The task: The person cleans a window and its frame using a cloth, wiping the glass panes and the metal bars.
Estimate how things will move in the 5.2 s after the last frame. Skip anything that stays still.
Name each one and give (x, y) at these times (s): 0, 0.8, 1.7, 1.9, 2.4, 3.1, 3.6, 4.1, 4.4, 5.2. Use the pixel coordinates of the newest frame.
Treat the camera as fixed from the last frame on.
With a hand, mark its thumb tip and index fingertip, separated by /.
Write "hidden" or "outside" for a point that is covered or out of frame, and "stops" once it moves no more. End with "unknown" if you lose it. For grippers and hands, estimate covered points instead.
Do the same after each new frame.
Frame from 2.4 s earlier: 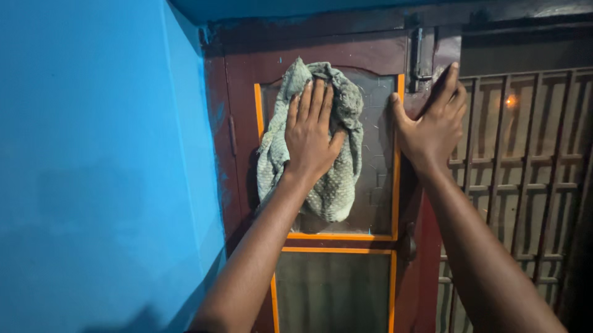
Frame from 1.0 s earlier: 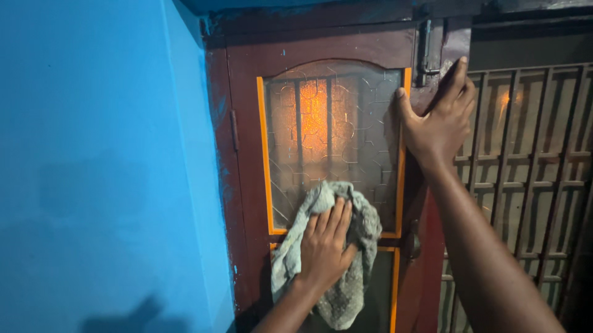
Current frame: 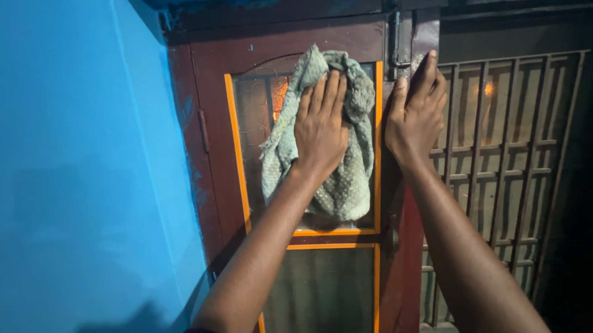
gray-green cleaning cloth: (322, 137) (340, 218) (340, 184) (340, 148) (331, 144) (270, 138) (259, 147) (274, 160) (305, 154) (325, 150)
left hand: (334, 123)/(339, 77) (362, 224)/(364, 183) (359, 176)/(363, 132) (364, 133)/(365, 87) (353, 130)/(355, 79) (298, 125)/(283, 76) (274, 126)/(250, 97) (299, 139)/(273, 111) (334, 138)/(316, 106) (365, 133)/(361, 95)
right hand: (401, 83)/(436, 54) (402, 91)/(432, 59) (399, 92)/(429, 59) (400, 93)/(430, 59) (391, 97)/(427, 60) (386, 97)/(425, 60) (387, 98)/(426, 61) (388, 98)/(426, 63) (390, 98)/(429, 62) (359, 126)/(367, 93)

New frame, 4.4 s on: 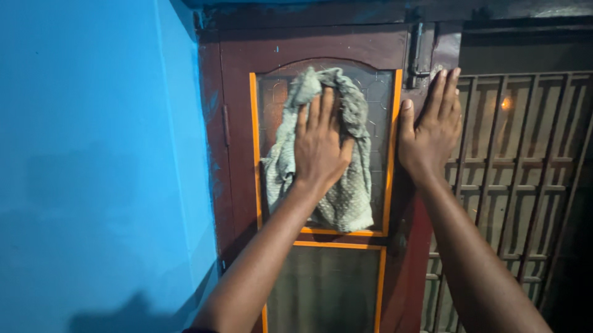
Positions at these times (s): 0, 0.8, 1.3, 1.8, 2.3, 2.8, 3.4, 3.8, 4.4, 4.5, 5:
gray-green cleaning cloth: (320, 153) (339, 150) (329, 160) (320, 156) (280, 157) (275, 161) (333, 160) (350, 161) (313, 170) (299, 174) (274, 178)
left hand: (349, 139)/(334, 108) (379, 137)/(378, 100) (320, 141)/(339, 113) (255, 109)/(246, 74) (251, 120)/(230, 85) (248, 120)/(232, 87) (245, 123)/(237, 88) (241, 121)/(232, 90) (236, 120)/(227, 88) (236, 120)/(227, 88) (245, 126)/(226, 91)
right hand: (407, 104)/(447, 72) (375, 128)/(385, 98) (325, 119)/(349, 85) (310, 127)/(330, 94) (268, 128)/(249, 87) (250, 135)/(243, 94) (309, 129)/(313, 87) (345, 119)/(361, 83) (314, 132)/(318, 102) (297, 134)/(301, 110) (258, 154)/(248, 115)

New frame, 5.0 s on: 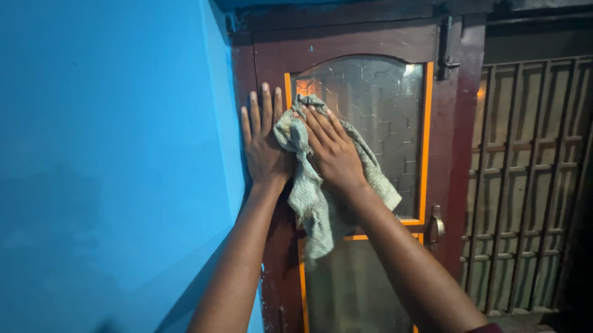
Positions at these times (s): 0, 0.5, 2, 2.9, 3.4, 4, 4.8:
gray-green cleaning cloth: (329, 174) (359, 174) (329, 186) (402, 183) (347, 197) (325, 204) (404, 198)
right hand: (309, 152)/(301, 113) (351, 144)/(335, 110) (310, 162)/(297, 131) (392, 148)/(401, 118) (339, 161)/(350, 136) (309, 176)/(299, 149) (393, 170)/(401, 139)

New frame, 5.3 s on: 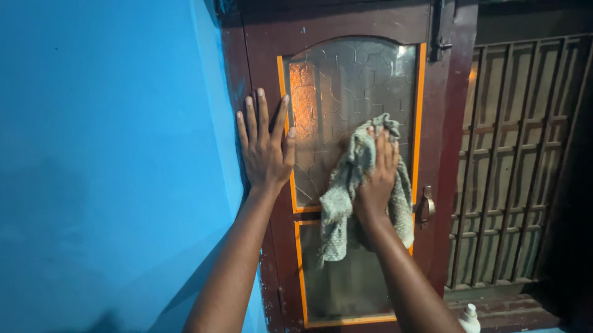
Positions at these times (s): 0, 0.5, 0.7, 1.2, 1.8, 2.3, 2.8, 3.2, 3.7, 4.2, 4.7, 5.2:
gray-green cleaning cloth: (366, 187) (316, 199) (328, 198) (368, 198) (374, 201) (319, 209) (335, 211) (384, 207) (377, 214) (315, 225) (364, 222) (393, 229)
left hand: (290, 129)/(285, 98) (286, 128)/(285, 98) (286, 128)/(285, 98) (287, 129)/(284, 100) (288, 141)/(286, 112) (281, 170)/(281, 141) (284, 176)/(283, 147) (285, 178)/(284, 151) (302, 185)/(285, 152) (299, 189)/(280, 152) (301, 210)/(294, 181) (317, 255)/(301, 219)
right hand: (360, 156)/(369, 132) (298, 171)/(297, 144) (310, 179)/(299, 151) (360, 169)/(349, 142) (363, 171)/(371, 144) (294, 191)/(295, 163) (316, 192)/(308, 162) (372, 180)/(374, 153) (369, 186)/(380, 161) (300, 204)/(299, 177) (346, 204)/(342, 177) (388, 201)/(396, 177)

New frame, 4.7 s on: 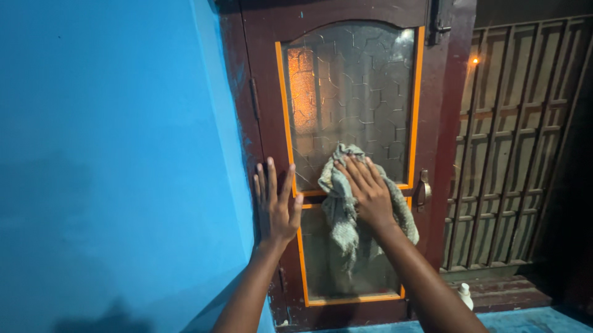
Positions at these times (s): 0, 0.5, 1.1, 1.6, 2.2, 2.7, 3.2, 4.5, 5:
gray-green cleaning cloth: (359, 203) (387, 210) (313, 258) (292, 249) (281, 176) (295, 166) (286, 101) (289, 135) (285, 79)
left hand: (299, 193)/(292, 164) (314, 235)/(299, 201) (293, 260)/(272, 230) (288, 307)/(275, 281) (273, 279)/(270, 249) (251, 142)/(231, 97) (263, 135)/(228, 89) (231, 130)/(229, 91) (227, 130)/(226, 90)
right hand: (342, 187)/(339, 161) (383, 184)/(391, 160) (288, 247)/(287, 226) (268, 227)/(270, 206) (271, 138)/(254, 110) (253, 134)/(256, 100) (264, 54)/(246, 16) (263, 107)/(252, 73) (249, 34)/outside

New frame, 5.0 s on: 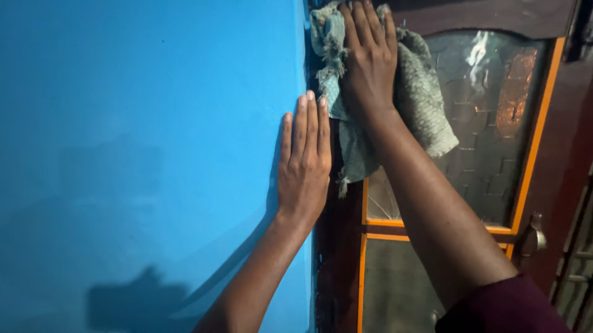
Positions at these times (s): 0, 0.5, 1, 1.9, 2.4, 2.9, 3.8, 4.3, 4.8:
gray-green cleaning cloth: (380, 93) (376, 155) (377, 206) (371, 271) (381, 179) (376, 93) (376, 208) (367, 109) (360, 94)
left hand: (312, 145)/(322, 101) (316, 143)/(322, 103) (312, 146)/(323, 104) (306, 150)/(323, 106) (310, 151)/(320, 106) (310, 153)/(319, 103) (308, 149)/(302, 105) (329, 148)/(306, 105) (333, 153)/(304, 108)
right hand: (346, 41)/(345, 3) (350, 113)/(345, 79) (350, 172)/(342, 142) (348, 242)/(342, 213) (362, 137)/(356, 101) (348, 45)/(342, 5) (344, 170)/(335, 144) (347, 66)/(355, 22) (337, 69)/(334, 68)

